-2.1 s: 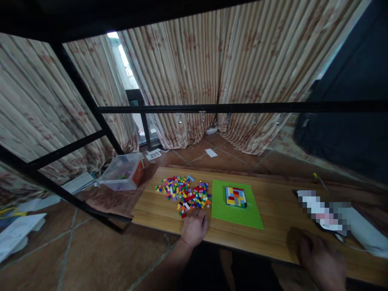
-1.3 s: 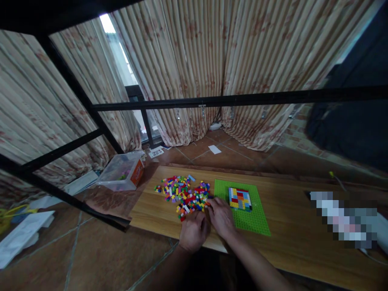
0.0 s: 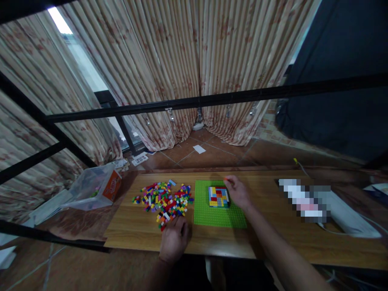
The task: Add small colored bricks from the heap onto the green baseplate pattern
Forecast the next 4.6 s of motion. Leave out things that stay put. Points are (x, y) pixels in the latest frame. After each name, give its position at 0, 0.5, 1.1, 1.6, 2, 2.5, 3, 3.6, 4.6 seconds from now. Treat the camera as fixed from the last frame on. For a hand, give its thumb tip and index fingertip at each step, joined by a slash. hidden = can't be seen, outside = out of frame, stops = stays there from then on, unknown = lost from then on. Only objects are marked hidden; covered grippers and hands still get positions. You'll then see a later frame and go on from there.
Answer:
small orange brick: (226, 179) (212, 192) (234, 185) (228, 183) (223, 183) (228, 184) (226, 194) (219, 196) (219, 198)
left hand: (185, 224)/(187, 229) (186, 223)/(187, 226) (205, 202)/(203, 196) (209, 188)/(210, 183) (218, 192)/(214, 182) (206, 190)/(205, 183) (213, 211)/(208, 194) (214, 214)/(210, 195) (214, 213)/(211, 195)
right hand: (224, 182)/(222, 182) (212, 195)/(210, 194) (238, 187)/(235, 187) (231, 183)/(230, 183) (225, 183)/(223, 184) (229, 184)/(228, 184) (226, 196)/(223, 193) (219, 199)/(216, 197) (218, 199)/(217, 197)

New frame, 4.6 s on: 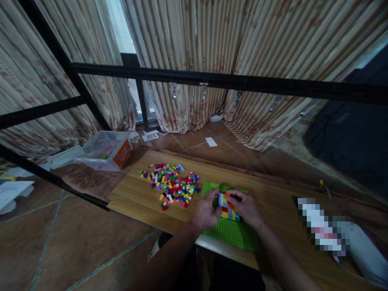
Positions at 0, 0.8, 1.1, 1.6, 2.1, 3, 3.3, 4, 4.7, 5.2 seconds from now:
long red brick: hidden hidden hidden hidden hidden hidden (206, 197) (228, 187) (219, 204) (220, 208)
left hand: (219, 209)/(221, 191) (219, 210)/(220, 191) (219, 209)/(220, 191) (216, 205)/(218, 191) (197, 200)/(202, 191) (174, 189)/(178, 188) (201, 199)/(204, 197) (220, 189)/(227, 187) (213, 208)/(219, 200) (218, 217)/(229, 205)
right hand: (227, 197)/(225, 194) (222, 197)/(221, 195) (222, 197)/(221, 196) (256, 207)/(254, 204) (263, 216)/(260, 213) (263, 216)/(260, 213) (263, 215)/(260, 213) (264, 214)/(259, 212) (224, 197)/(220, 194) (222, 197)/(219, 197)

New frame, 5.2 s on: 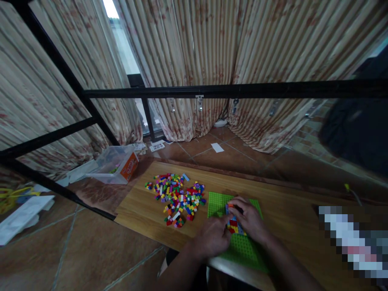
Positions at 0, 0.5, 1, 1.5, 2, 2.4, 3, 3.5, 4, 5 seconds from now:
small orange brick: (230, 205) (241, 197) (263, 208) (257, 209) (258, 208) (257, 207) (238, 211) (229, 208) stops
long red brick: (227, 220) (228, 225) (236, 204) (237, 205) (239, 206) (239, 205) (234, 204) stops
left hand: (227, 230)/(237, 216) (226, 229)/(236, 216) (232, 202)/(234, 205) (232, 205)/(234, 207) (232, 206)/(232, 210) (231, 205)/(235, 208) (222, 221)/(223, 204) (224, 227)/(224, 204) stops
right hand: (230, 207)/(227, 207) (243, 202)/(240, 198) (262, 211)/(260, 206) (256, 211)/(254, 208) (256, 210)/(254, 208) (257, 210)/(254, 207) (240, 214)/(235, 211) (230, 210)/(228, 207) (233, 209)/(231, 204) (230, 206)/(230, 207)

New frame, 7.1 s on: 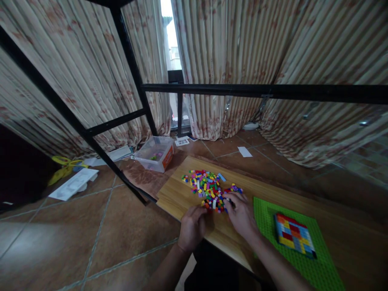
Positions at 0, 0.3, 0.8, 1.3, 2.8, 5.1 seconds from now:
long light blue brick: (222, 178) (221, 177) (229, 176) (320, 232) (303, 219) (298, 225)
left hand: (203, 216)/(211, 214) (204, 214)/(212, 213) (209, 210)/(213, 209) (214, 211)/(216, 209) (283, 213)/(290, 216) (187, 189)/(187, 183)
right hand: (227, 199)/(223, 197) (225, 178)/(222, 178) (232, 181)/(227, 177) (330, 238)/(318, 234) (300, 219)/(295, 215) (242, 241)/(235, 224)

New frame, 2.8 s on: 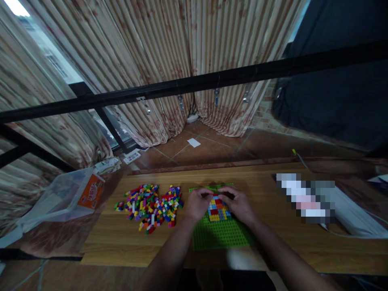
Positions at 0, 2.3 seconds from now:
long light blue brick: (216, 197) (191, 219)
left hand: (210, 196)/(215, 196) (122, 223)/(122, 215)
right hand: (220, 195)/(217, 193) (155, 267)/(150, 250)

